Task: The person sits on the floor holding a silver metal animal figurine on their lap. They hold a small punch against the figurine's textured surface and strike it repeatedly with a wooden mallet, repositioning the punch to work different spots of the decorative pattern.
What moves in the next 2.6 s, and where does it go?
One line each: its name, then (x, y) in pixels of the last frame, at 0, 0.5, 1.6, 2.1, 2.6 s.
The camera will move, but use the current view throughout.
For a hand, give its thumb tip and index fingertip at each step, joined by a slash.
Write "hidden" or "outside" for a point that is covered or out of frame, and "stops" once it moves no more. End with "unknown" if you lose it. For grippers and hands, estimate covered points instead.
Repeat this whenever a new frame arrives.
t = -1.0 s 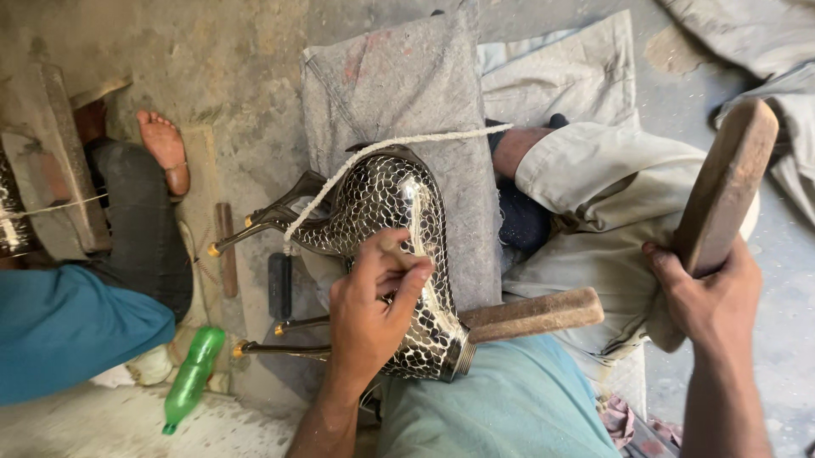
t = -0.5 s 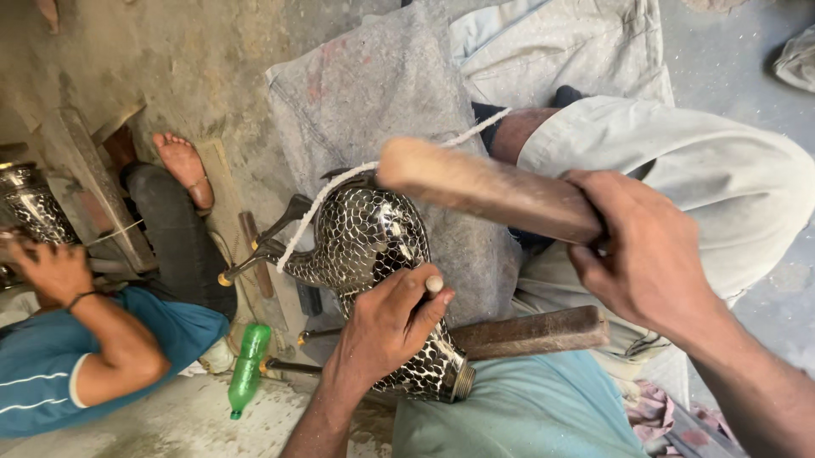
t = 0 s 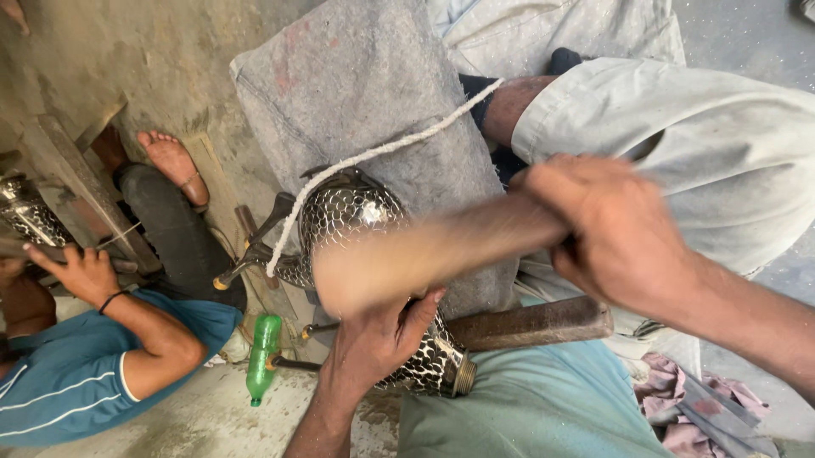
flat wooden mallet: (490, 234) (499, 239) (508, 231) (539, 244) (524, 246)
small metal punch: hidden hidden (412, 299) (388, 310) (408, 312)
left hand: (438, 297)/(430, 279) (433, 298)/(424, 278) (433, 303)/(422, 282) (416, 307)/(395, 302) (440, 310)/(417, 301)
right hand: (577, 225)/(533, 193) (551, 228)/(526, 200) (563, 258)/(532, 218) (585, 257)/(563, 209) (578, 305)/(552, 242)

